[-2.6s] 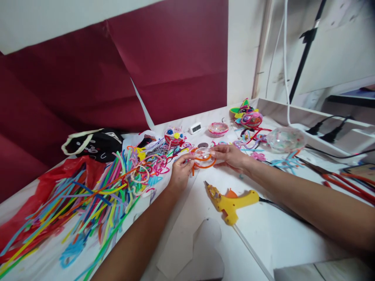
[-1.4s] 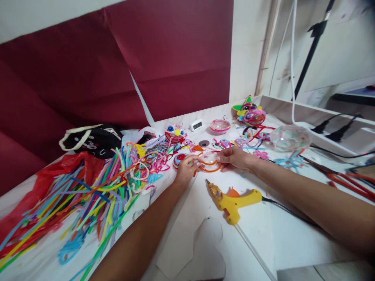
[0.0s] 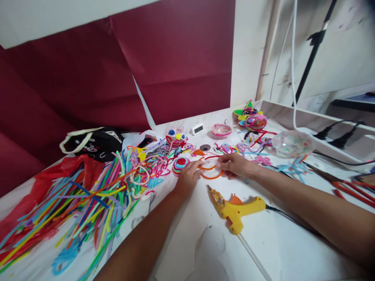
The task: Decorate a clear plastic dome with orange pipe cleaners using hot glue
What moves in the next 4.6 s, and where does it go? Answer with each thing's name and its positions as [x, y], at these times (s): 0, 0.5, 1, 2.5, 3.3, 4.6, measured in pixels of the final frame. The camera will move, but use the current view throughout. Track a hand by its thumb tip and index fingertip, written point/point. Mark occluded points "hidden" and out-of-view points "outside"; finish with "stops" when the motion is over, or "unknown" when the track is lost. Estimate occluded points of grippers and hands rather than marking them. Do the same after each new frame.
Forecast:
yellow hot glue gun: [234, 211] [234, 211] [234, 211] [234, 211] [234, 211] [248, 202]
left hand: [202, 170]/[206, 165] [203, 170]/[210, 170] [203, 170]/[211, 171] stops
right hand: [214, 167]/[218, 165] [216, 166]/[216, 163] [220, 167]/[215, 163] [223, 169]/[223, 171] [235, 163]/[228, 164] [264, 211]/[243, 198]

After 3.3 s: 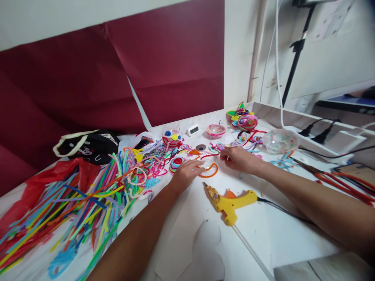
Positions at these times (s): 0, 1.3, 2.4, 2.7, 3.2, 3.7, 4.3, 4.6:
yellow hot glue gun: [229, 205] [241, 195] [228, 157] [228, 157] stops
right hand: [229, 161]/[222, 162] [255, 203]/[236, 192] [236, 161]/[232, 169] [233, 159]/[231, 169] [232, 159]/[230, 168] stops

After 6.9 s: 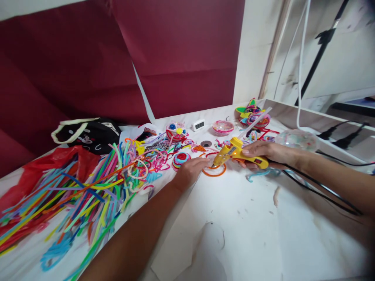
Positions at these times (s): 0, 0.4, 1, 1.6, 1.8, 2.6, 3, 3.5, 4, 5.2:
yellow hot glue gun: [236, 152] [233, 152] [237, 152] [241, 152] [241, 152] [250, 198] [250, 208] stops
right hand: [241, 154]/[240, 164] [240, 154]/[242, 165] [243, 154]/[243, 165] [246, 154]/[248, 164] [248, 154]/[250, 165] [268, 211]/[250, 199] [254, 200]/[242, 189] [218, 167]/[217, 160] stops

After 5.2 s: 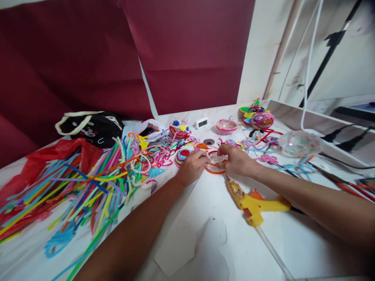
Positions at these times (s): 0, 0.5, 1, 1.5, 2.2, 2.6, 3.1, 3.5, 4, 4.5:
right hand: [218, 165]/[218, 157] [219, 164]/[219, 157] [220, 165]/[219, 157] [227, 161]/[222, 156] stops

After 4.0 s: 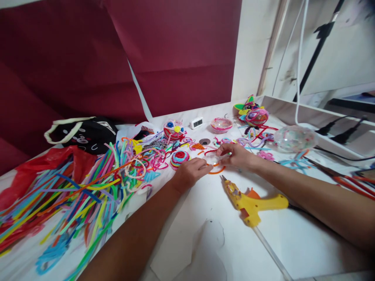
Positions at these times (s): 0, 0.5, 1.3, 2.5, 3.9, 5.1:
left hand: [205, 168]/[212, 167] [206, 167]/[211, 166] [204, 163]/[206, 158] [203, 162]/[205, 161] [205, 161]/[206, 155] [206, 163]/[209, 157]

